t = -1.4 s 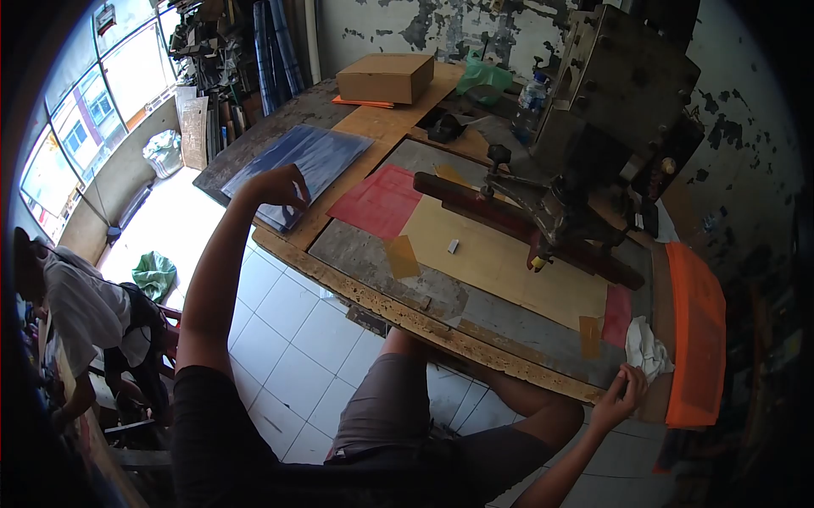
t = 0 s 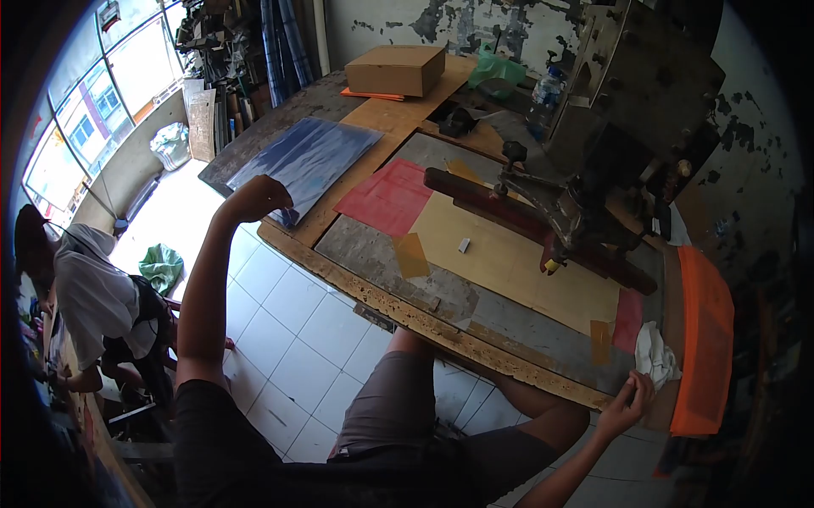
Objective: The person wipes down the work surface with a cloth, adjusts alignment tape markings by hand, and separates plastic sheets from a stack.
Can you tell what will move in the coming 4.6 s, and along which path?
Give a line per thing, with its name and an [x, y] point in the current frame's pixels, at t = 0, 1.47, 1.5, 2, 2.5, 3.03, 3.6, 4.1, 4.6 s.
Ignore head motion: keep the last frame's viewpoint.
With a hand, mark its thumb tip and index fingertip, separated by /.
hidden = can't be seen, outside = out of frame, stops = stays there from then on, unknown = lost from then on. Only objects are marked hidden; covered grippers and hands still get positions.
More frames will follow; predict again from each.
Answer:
left hand: [289, 206]/[289, 205] [289, 191]/[288, 188] [289, 189]/[289, 185] [283, 207]/[288, 192] [279, 199]/[282, 186] [278, 200]/[283, 186] [277, 203]/[283, 187] [277, 201]/[283, 183] [282, 199]/[278, 190]

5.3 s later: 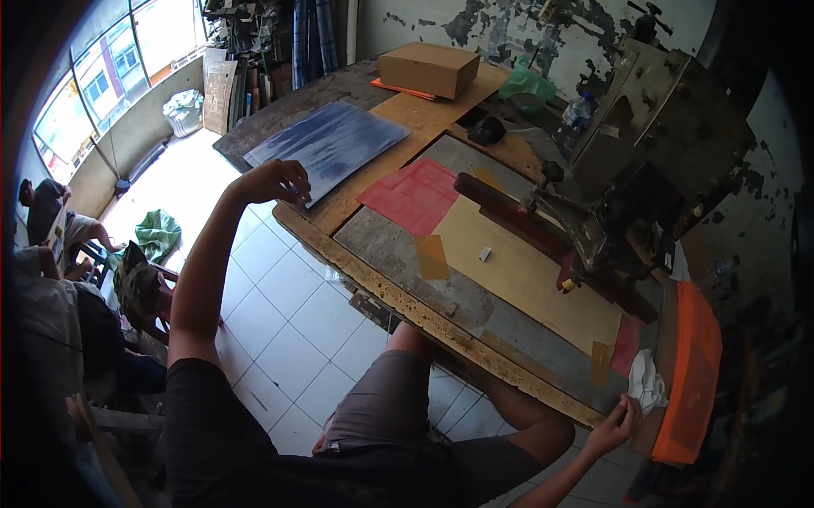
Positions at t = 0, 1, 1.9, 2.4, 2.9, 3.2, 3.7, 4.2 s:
left hand: [302, 204]/[308, 196] [309, 195]/[308, 191] [317, 205]/[307, 197] [311, 189]/[307, 189] [297, 165]/[307, 165] stops
right hand: [625, 403]/[624, 399] [626, 403]/[625, 399] [597, 386]/[598, 371] [330, 230]/[331, 208] [303, 169]/[304, 156] [304, 167]/[305, 157] stops

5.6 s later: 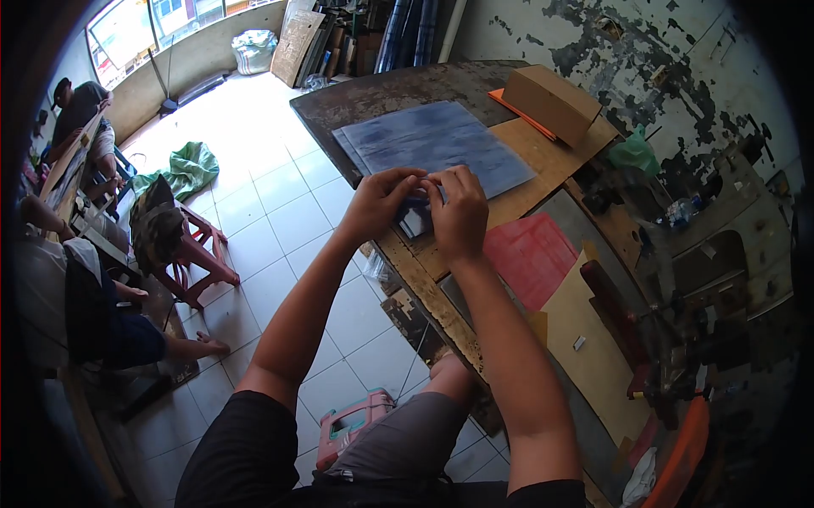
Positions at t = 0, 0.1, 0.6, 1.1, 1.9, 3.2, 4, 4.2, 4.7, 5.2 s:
white cloth: [641, 476] [641, 476] [641, 476] [641, 476] [641, 476] [606, 455] [587, 418] [613, 407] [643, 437] [595, 436]
clear plastic sheet: [432, 155] [432, 154] [434, 155] [447, 159] [555, 439] [594, 440] stops
left hand: [415, 179]/[423, 175] [415, 180]/[422, 178] [414, 179]/[424, 178] [422, 165]/[423, 153] [524, 494]/[560, 483] [560, 499]/[587, 472] [528, 482]/[562, 460] [531, 482]/[566, 460] stops
right hand: [426, 185]/[432, 180] [426, 184]/[433, 180] [429, 196]/[425, 186] [431, 232]/[427, 212] [561, 489]/[552, 473] [597, 475]/[606, 463] [584, 430]/[598, 411] [602, 413]/[617, 399] [623, 439]/[635, 429] [584, 456]/[596, 439]

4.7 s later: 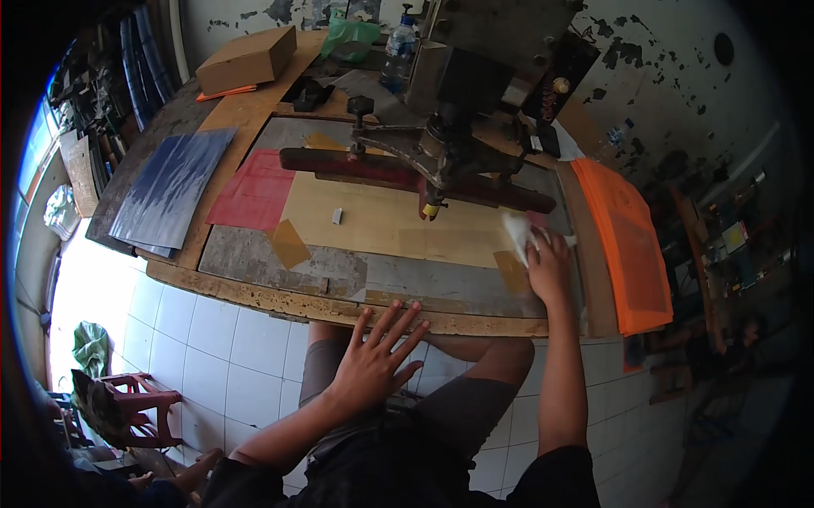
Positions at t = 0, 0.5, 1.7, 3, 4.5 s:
white cloth: [528, 239] [435, 279] [486, 286] [543, 295] [484, 304]
left hand: [418, 365]/[426, 323] [418, 362]/[427, 321] [418, 306]/[411, 255] [418, 274]/[411, 224] [402, 331]/[414, 294]
right hand: [507, 256]/[513, 238] [449, 303]/[442, 280] [488, 307]/[492, 277] [522, 309]/[530, 291] [466, 340]/[472, 308]

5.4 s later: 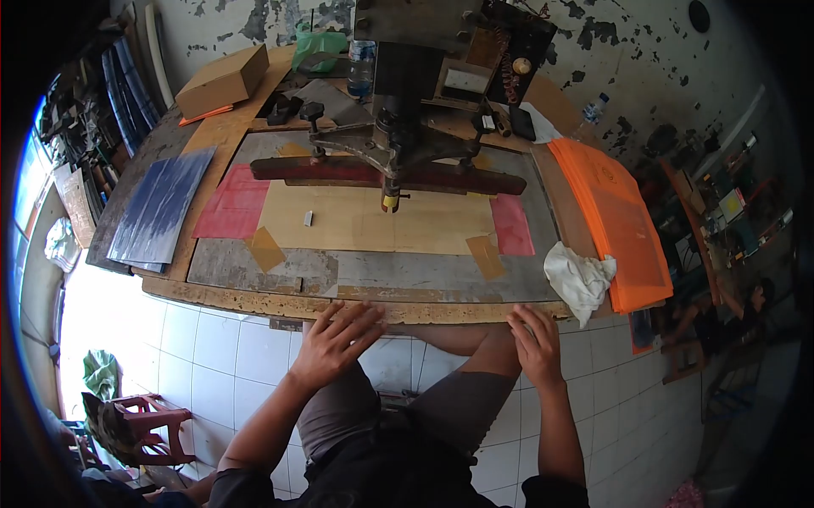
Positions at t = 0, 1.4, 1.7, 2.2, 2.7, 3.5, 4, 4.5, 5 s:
white cloth: [579, 279] [478, 270] [445, 259] [387, 247] [392, 242] [441, 248] [449, 281] [498, 249] [489, 270]
clear plastic sheet: [432, 286] [424, 261] stops
left hand: [366, 348]/[381, 321] [395, 318]/[388, 281] [394, 319]/[385, 283] [394, 320]/[385, 284] [395, 319]/[385, 285] [398, 321]/[380, 270] [400, 324]/[383, 266] [384, 283]/[379, 237] [376, 267]/[377, 224]
right hand: [516, 336]/[513, 316] [487, 273]/[480, 247] [457, 289]/[435, 259] [406, 254]/[393, 228] [405, 262]/[385, 244] [439, 281]/[428, 263] [449, 317]/[437, 297] [495, 269]/[494, 255] [489, 300]/[484, 285]

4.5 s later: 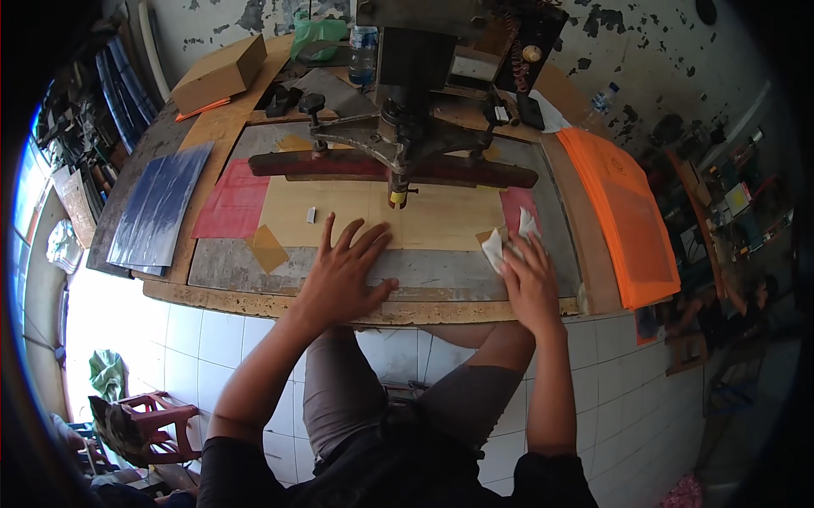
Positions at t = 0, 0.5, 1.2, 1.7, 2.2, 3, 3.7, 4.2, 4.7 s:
white cloth: [509, 244] [500, 266] [562, 292] [601, 253] stops
clear plastic sheet: [432, 260] [430, 258] [430, 261] [429, 261] [414, 288] [401, 241] stops
left hand: [392, 282]/[386, 234] [383, 265]/[383, 220] [390, 274]/[384, 220] [374, 260]/[381, 227] [393, 392]/[384, 372] [331, 253]/[338, 226] [331, 253]/[336, 221] [330, 253]/[336, 221] [299, 236]/[308, 231]
right hand: [506, 266]/[505, 250] [500, 297]/[495, 282] [551, 322]/[544, 308] [565, 261]/[576, 236] [454, 322]/[456, 287] [477, 229]/[476, 221] [475, 237]/[471, 223] [476, 235]/[471, 222] [480, 232]/[478, 229]

